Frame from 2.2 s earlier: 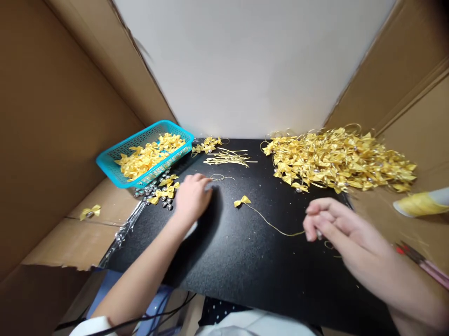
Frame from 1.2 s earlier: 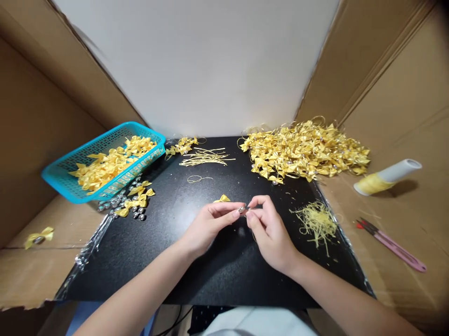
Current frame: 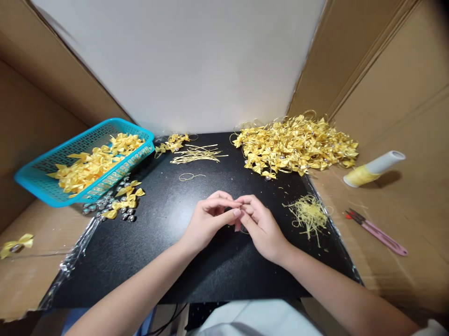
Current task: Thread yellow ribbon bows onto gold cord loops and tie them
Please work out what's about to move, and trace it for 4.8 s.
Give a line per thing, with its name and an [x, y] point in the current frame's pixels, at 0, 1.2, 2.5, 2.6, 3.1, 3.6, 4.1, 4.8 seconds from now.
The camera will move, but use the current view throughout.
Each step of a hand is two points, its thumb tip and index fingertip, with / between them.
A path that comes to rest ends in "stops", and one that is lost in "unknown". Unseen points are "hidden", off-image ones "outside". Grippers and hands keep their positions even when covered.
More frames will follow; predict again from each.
yellow ribbon bow: hidden [215, 197] [235, 203] stops
long yellow thread with needle: hidden [242, 215] [244, 226] [244, 227] [244, 226] hidden hidden [238, 216]
left hand: [240, 213]/[240, 207] [214, 201]/[209, 200] [237, 208]/[230, 209] [237, 209]/[230, 210] [237, 209]/[230, 211] [233, 212]/[231, 216] [232, 214]/[231, 216] [235, 210]/[231, 212]
right hand: [237, 210]/[234, 207] [266, 205]/[259, 217] [243, 212]/[245, 224] [243, 212]/[246, 225] [243, 213]/[246, 226] [241, 213]/[242, 225] [239, 212]/[237, 223] [237, 212]/[242, 229]

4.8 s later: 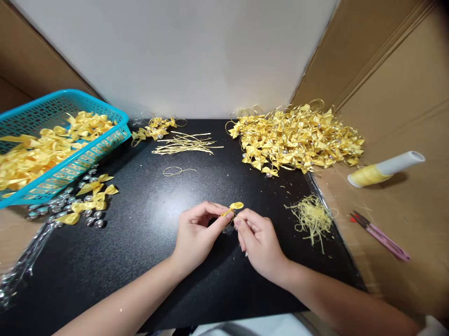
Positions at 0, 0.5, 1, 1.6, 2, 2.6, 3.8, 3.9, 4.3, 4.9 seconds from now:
yellow ribbon bow: [234, 208] [238, 212] [232, 218] [232, 219] [238, 212] [236, 215] [228, 207] [231, 208] [237, 217] [235, 237]
long yellow thread with needle: [236, 222] [240, 225] [244, 228] [246, 241] [235, 241] [340, 192] [235, 203] [235, 203] [236, 202] [246, 198]
small silver bell: [229, 228] [233, 228] [237, 228] [237, 231] [236, 234] [238, 219] [229, 211] [231, 212] [236, 221] hidden
left hand: [232, 216]/[228, 218] [232, 221]/[233, 222] [230, 219]/[234, 222] [229, 216]/[232, 221] [230, 217]/[234, 222] [237, 219]/[235, 216] [228, 207]/[226, 192] [229, 206]/[228, 196] [233, 213]/[231, 214] [244, 238]/[233, 234]
right hand: [236, 218]/[241, 238] [236, 217]/[236, 233] [237, 212]/[232, 215] [236, 206]/[234, 206] [250, 186]/[250, 186] [436, 42]/[436, 38] [236, 209]/[230, 197] [247, 198]/[237, 187] [240, 204]/[250, 216] [241, 202]/[255, 214]

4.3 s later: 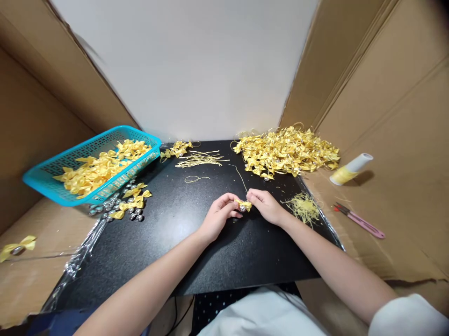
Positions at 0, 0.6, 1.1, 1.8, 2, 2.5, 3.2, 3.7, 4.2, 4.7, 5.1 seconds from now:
yellow ribbon bow: [243, 205] [242, 218] [241, 221] [239, 224] [238, 225] [242, 232] [240, 246] [244, 247] [243, 243] stops
long yellow thread with needle: [243, 181] [249, 181] [265, 213] [337, 298] hidden hidden [287, 285] [258, 282] stops
small silver bell: [243, 209] hidden hidden hidden hidden hidden hidden hidden hidden hidden [241, 246]
bundle of gold cords: [201, 160] [201, 160] [201, 160] [201, 160] [201, 160] [201, 160] [201, 160] [201, 160] [190, 162] [187, 195] [176, 211]
left hand: [240, 202]/[239, 205] [250, 217]/[242, 217] [213, 227]/[212, 231] [238, 230]/[232, 227] [245, 244]/[243, 226] [243, 252]/[245, 240] [243, 257]/[242, 257] [245, 261]/[248, 256] [242, 260]/[244, 255] [243, 259]/[244, 255] [215, 205]/[207, 183]
right hand: [245, 194]/[253, 206] [246, 196]/[257, 206] [275, 177]/[282, 189] [319, 200]/[325, 207] [322, 187]/[322, 190] [289, 169]/[295, 172] [264, 167]/[268, 172] [228, 167]/[231, 164] [200, 168]/[199, 161] [198, 182]/[198, 182] [211, 177]/[207, 178]

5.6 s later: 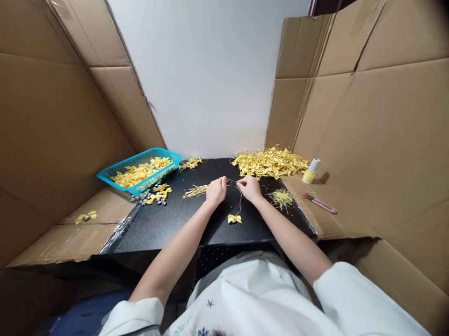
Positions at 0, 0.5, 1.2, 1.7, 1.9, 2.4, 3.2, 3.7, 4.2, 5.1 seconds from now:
single gold cord loop: [232, 182] [232, 180] [232, 184] [232, 184] [232, 184] [235, 185] [234, 183] [232, 184] [235, 185] [239, 198]
left hand: [225, 177]/[228, 187] [232, 183]/[232, 183] [233, 184]/[230, 178] [232, 185]/[230, 180] [232, 185]/[230, 182] [236, 186]/[233, 185] [234, 184]/[234, 184] [232, 183]/[232, 184] [234, 188]/[233, 188] [240, 216]/[234, 215]
right hand: [238, 183]/[235, 184] [235, 181]/[234, 181] [234, 183]/[237, 183] [234, 184]/[237, 183] [234, 183]/[236, 183] [235, 181]/[237, 182] [235, 181]/[235, 182] [233, 186]/[234, 184] [237, 185]/[236, 188] [241, 196]/[241, 199]

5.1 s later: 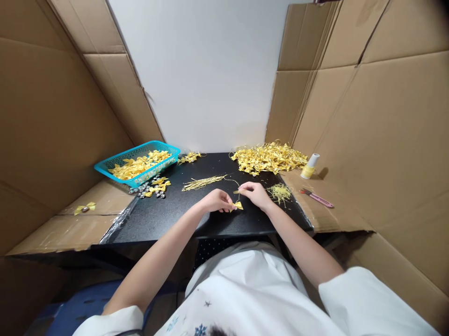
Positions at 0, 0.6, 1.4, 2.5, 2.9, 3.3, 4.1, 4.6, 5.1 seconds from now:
yellow ribbon bow: [237, 205] [237, 199] [238, 199] [236, 202] [235, 200] [225, 186] [217, 175] [228, 190] [228, 191]
long yellow thread with needle: [236, 183] [232, 185] [232, 186] [232, 186] [232, 185] [240, 201] [245, 189] [228, 204] [232, 202]
single gold cord loop: [236, 192] [241, 196] [241, 195] [237, 197] hidden hidden hidden [218, 186] [218, 185]
left hand: [237, 209]/[231, 208] [242, 205]/[237, 200] [243, 203]/[237, 201] [239, 204]/[233, 198] [236, 204]/[234, 199] [227, 186]/[220, 185] [216, 177]/[208, 172] [230, 191]/[222, 184] [229, 191]/[224, 186]
right hand: [239, 190]/[239, 192] [240, 199]/[241, 201] [241, 198]/[241, 201] [241, 201]/[239, 203] [241, 201]/[241, 204] [249, 216]/[253, 223] [284, 193]/[280, 195] [228, 200]/[210, 212] [239, 193]/[240, 193]

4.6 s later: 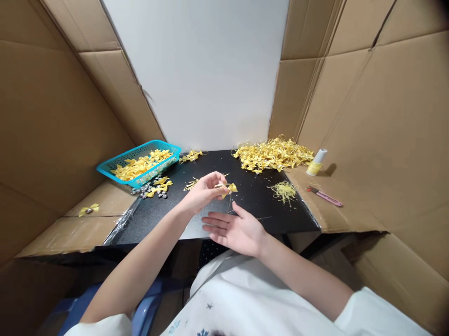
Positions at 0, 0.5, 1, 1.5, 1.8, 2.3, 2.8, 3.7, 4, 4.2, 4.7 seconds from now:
yellow ribbon bow: [229, 189] [229, 191] [234, 192] [237, 203] [237, 206] [237, 212] [239, 223] [238, 204] stops
long yellow thread with needle: [230, 205] [234, 202] [236, 204] [238, 214] [246, 214] [238, 196] [250, 189] [243, 219] stops
small silver bell: hidden hidden [233, 197] [238, 208] [238, 211] [239, 215] [238, 213] stops
single gold cord loop: [219, 186] [219, 185] [221, 189] hidden hidden hidden hidden [227, 203] [227, 204] [227, 204] hidden
left hand: [232, 191]/[223, 184] [231, 191]/[225, 185] [233, 194]/[227, 187] [236, 205]/[231, 199] [236, 210]/[231, 205] [238, 214]/[240, 208] [241, 225]/[245, 224] [235, 209]/[235, 202] stops
right hand: [230, 200]/[211, 213] [242, 193]/[242, 193] [241, 202]/[239, 206] [229, 211]/[229, 215] [232, 195]/[232, 200] [233, 177]/[233, 180] [256, 139]/[255, 140] [247, 209]/[254, 219] [247, 210]/[254, 220] [247, 209]/[255, 220] [244, 211]/[250, 220]

